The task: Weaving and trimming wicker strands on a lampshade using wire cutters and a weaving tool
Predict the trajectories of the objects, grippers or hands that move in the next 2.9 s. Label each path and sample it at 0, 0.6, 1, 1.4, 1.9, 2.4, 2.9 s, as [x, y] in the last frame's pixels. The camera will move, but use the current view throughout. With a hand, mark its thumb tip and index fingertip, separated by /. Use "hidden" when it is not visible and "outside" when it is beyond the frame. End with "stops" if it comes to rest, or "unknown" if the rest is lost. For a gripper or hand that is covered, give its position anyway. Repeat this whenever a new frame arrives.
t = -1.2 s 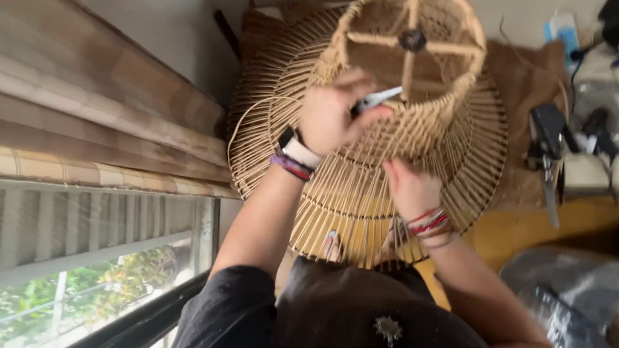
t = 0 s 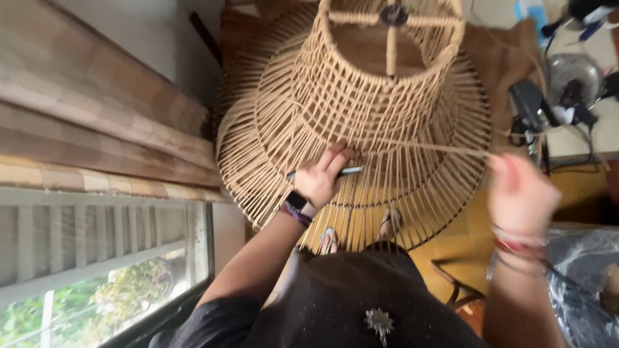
long wicker strand: [387, 141] [332, 135] [342, 137] [345, 135] [323, 135] [324, 132] [318, 120]
right hand: [464, 163]/[466, 163] [399, 148]/[401, 151] [430, 156]/[434, 152] [458, 155]/[455, 156] [421, 150]/[431, 151] [401, 148]/[405, 148] [387, 143]/[388, 143]

